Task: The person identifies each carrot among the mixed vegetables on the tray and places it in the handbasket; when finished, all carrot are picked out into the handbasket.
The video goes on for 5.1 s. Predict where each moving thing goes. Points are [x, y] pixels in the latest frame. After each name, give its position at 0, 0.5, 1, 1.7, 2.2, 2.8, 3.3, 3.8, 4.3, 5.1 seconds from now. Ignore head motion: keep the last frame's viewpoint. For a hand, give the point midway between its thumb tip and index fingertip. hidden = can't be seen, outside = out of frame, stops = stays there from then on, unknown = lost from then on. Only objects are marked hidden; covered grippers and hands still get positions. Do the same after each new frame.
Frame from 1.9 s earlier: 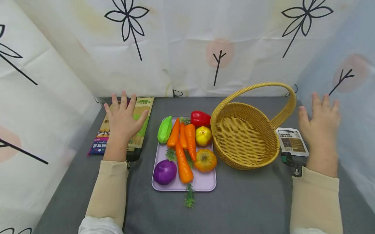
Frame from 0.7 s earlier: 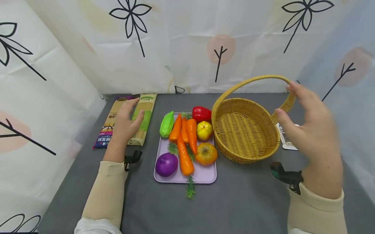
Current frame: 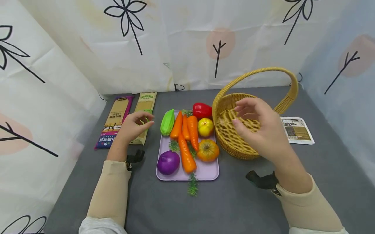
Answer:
long orange carrot with green leaves: [193, 131] [193, 131] [192, 130] [191, 127] [195, 118] [231, 105] [275, 98] [276, 98] [251, 102] [231, 118]
left hand: [152, 120] [159, 136] [161, 141] stops
right hand: [235, 114] [196, 136] [192, 140] [196, 134] [207, 126] [253, 114] [301, 104] [301, 104] [271, 106] [241, 122]

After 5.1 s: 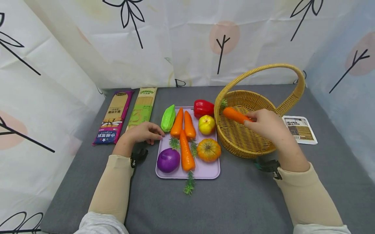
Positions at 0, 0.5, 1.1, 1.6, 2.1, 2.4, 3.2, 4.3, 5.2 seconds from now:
long orange carrot with green leaves: [238, 117] [228, 127] stops
thick orange carrot with green leaves: [186, 153] [186, 153] [186, 153] [186, 153] [186, 153] [186, 153] [184, 152] [198, 131] [251, 106]
right hand: [245, 120] [235, 138] [238, 126] [235, 120] [212, 136] [196, 150] [180, 165] [198, 149] [261, 121]

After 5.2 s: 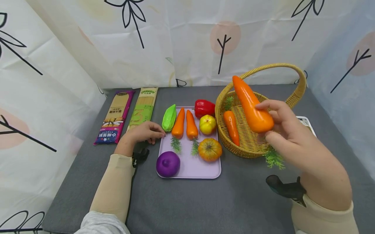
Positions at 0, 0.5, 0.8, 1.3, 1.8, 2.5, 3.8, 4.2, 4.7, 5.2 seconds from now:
thick orange carrot with green leaves: [252, 106] [260, 105] [267, 105] [254, 109] [248, 116] [239, 128] hidden [243, 124] stops
right hand: [263, 120] [277, 109] [282, 110] [265, 112] [256, 118] [245, 131] [216, 130] [190, 133] [189, 134] [190, 138]

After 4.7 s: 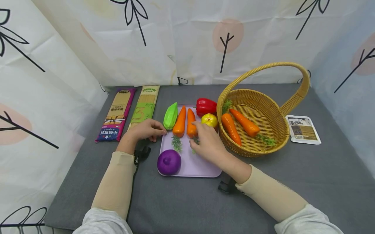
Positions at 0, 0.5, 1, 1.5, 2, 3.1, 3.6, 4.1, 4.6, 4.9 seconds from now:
small orange carrot with green leaves: [192, 124] [190, 124] [189, 122] [189, 110] [220, 87] [293, 83] [267, 100] [245, 111] [239, 118] [239, 123]
right hand: [191, 133] [191, 136] [190, 130] [199, 117] [240, 105] [340, 92] [295, 103] [261, 116] [251, 127] [251, 128]

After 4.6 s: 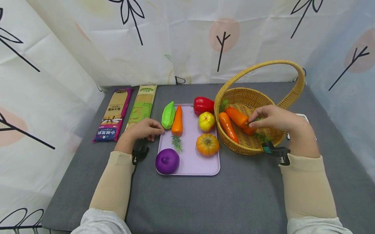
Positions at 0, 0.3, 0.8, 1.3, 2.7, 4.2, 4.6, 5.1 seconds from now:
small orange carrot with green leaves: [178, 122] [178, 122] [178, 122] [178, 122] [178, 119] [268, 105] [278, 112] [266, 104]
right hand: [249, 125] [248, 127] [253, 120] [216, 126] [178, 130] [308, 107] [311, 109] [287, 104]

